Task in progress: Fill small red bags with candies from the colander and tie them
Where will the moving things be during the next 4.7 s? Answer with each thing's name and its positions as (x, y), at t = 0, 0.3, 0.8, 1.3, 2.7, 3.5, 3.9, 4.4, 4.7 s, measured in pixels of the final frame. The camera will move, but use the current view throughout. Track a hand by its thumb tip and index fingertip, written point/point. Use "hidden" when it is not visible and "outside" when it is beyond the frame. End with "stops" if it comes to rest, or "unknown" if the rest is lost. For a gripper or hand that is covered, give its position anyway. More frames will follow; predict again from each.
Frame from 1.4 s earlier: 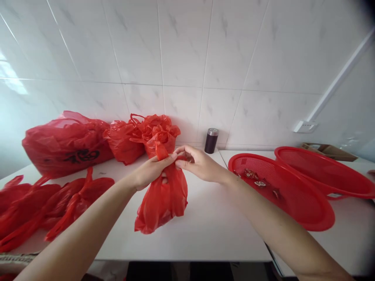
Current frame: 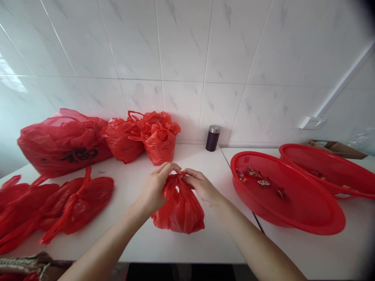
small red plastic bag: (179, 208) (172, 207) (170, 201) (171, 203) (171, 207) (108, 199) (103, 199) stops
left hand: (172, 181)/(180, 176) (157, 192)/(162, 190) (157, 189)/(160, 191) (155, 190)/(158, 193) (147, 194)/(150, 188) (114, 181)/(113, 179) (64, 172)/(50, 172) (153, 157)/(136, 148) (159, 150)/(156, 149)
right hand: (182, 178)/(179, 180) (201, 174)/(201, 184) (181, 182)/(179, 185) (192, 178)/(190, 181) (199, 181)/(198, 184) (196, 183)/(196, 185) (194, 184)/(195, 186) (193, 184)/(194, 187) (192, 158)/(193, 158)

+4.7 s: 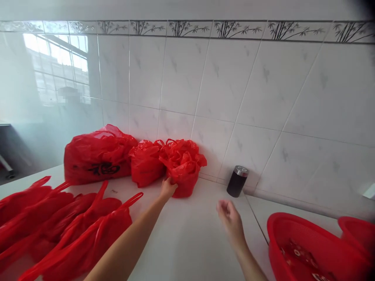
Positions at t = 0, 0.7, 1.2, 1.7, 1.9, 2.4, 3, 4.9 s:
small red plastic bag: hidden hidden (236, 155) (232, 190) (234, 189) (246, 167) (218, 256) outside
small red plastic bag: hidden hidden hidden (207, 213) (241, 218) stops
bunch of crumpled red bags: (183, 154) (181, 166) (210, 159) (208, 184) (208, 193) stops
left hand: (177, 180)/(174, 178) (186, 193)/(175, 180) (173, 178)/(170, 176) (188, 218)/(185, 203) (207, 254)/(213, 241) outside/(256, 280) (187, 232)/(208, 249) (163, 258)/(165, 242)
right hand: (217, 204)/(217, 204) (179, 184)/(177, 179) (213, 163)/(212, 158) (221, 185)/(225, 188) (233, 183)/(235, 182) (255, 174)/(255, 168) (274, 257)/(264, 239) outside/(240, 271)

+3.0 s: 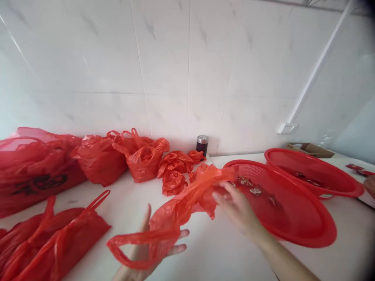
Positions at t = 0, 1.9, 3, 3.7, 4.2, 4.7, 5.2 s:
small red plastic bag: (179, 211) (178, 230) (182, 238) hidden hidden (213, 259) (215, 264)
handful of wrapped candies: (251, 187) (251, 187) (251, 187) (238, 183) (242, 181) (251, 192) (240, 194)
left hand: (151, 206)/(174, 209) (135, 235)/(137, 222) (140, 260)/(165, 240) unknown
right hand: (215, 193)/(211, 185) (205, 218)/(205, 212) (211, 238)/(195, 222) (231, 182)/(239, 176) (238, 185)/(235, 179) (250, 188)/(251, 185) (232, 192)/(238, 190)

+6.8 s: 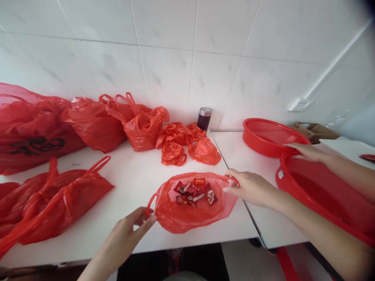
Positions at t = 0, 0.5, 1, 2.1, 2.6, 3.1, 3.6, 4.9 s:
small red plastic bag: (192, 203) (174, 187) (149, 207) (155, 204) (155, 208) (161, 201) (163, 194) (116, 180)
small red plastic bag: (204, 151) (204, 151) (204, 151) (204, 151) (204, 151) (204, 151) (204, 151) (185, 166)
left hand: (155, 214)/(153, 211) (112, 136)/(123, 137) (177, 154)/(176, 169) (148, 175)/(162, 169) (122, 201)/(132, 206) (139, 188)/(142, 193) (144, 187)/(144, 191) (177, 178)/(185, 177)
right hand: (224, 187)/(225, 178) (223, 127)/(230, 129) (144, 149)/(145, 140) (158, 174)/(153, 177) (188, 174)/(196, 181) (172, 178)/(177, 180) (181, 171)/(182, 175) (201, 187)/(196, 191)

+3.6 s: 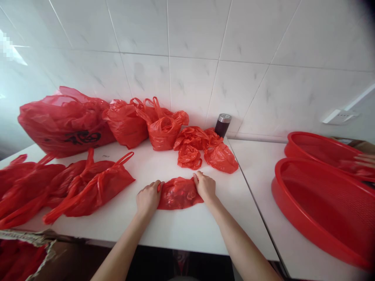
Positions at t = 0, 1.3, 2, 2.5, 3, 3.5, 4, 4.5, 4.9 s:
small red plastic bag: (178, 194) (145, 173) stops
small red plastic bag: (221, 157) (208, 170) (211, 196) (213, 208) (205, 199) (200, 200) (213, 196) (221, 220) (219, 233)
red plastic colander: (327, 207) (327, 207) (327, 207) (327, 207) (327, 207) (327, 207) (327, 207) (356, 209) (335, 208)
left hand: (162, 184)/(161, 188) (195, 180)/(202, 181) (176, 185)/(179, 185) (197, 196)/(197, 188) (196, 180)/(191, 186) (183, 173)/(176, 170) (170, 191)/(183, 181) (187, 207)/(192, 186) (187, 204)/(191, 189)
right hand: (196, 174)/(197, 178) (219, 193)/(213, 196) (243, 178)/(239, 176) (235, 183)/(238, 184) (213, 192)/(204, 192) (219, 204)/(210, 198) (235, 218)/(221, 195) (291, 204)/(287, 196) (255, 180)/(258, 166)

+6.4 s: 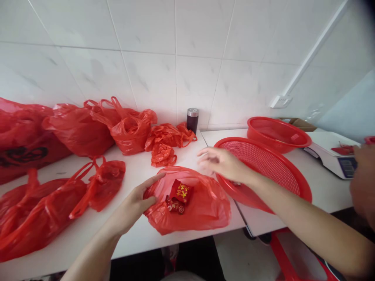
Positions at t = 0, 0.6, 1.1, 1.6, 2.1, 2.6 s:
small red plastic bag: (187, 203) (183, 212) (184, 210) (162, 205) (137, 218) (122, 223)
handful of wrapped candies: (179, 197) (179, 197) (179, 197) (166, 196) hidden hidden
few small wrapped candies: (229, 175) (223, 169) (183, 188) hidden hidden hidden
left hand: (162, 196)/(165, 174) (145, 234)/(151, 229) (151, 231)/(160, 222) unknown
right hand: (202, 169)/(197, 159) (222, 174)/(218, 168) (190, 189)/(184, 185) (213, 149)/(207, 148) (129, 156)/(118, 149) (138, 264)/(107, 269)

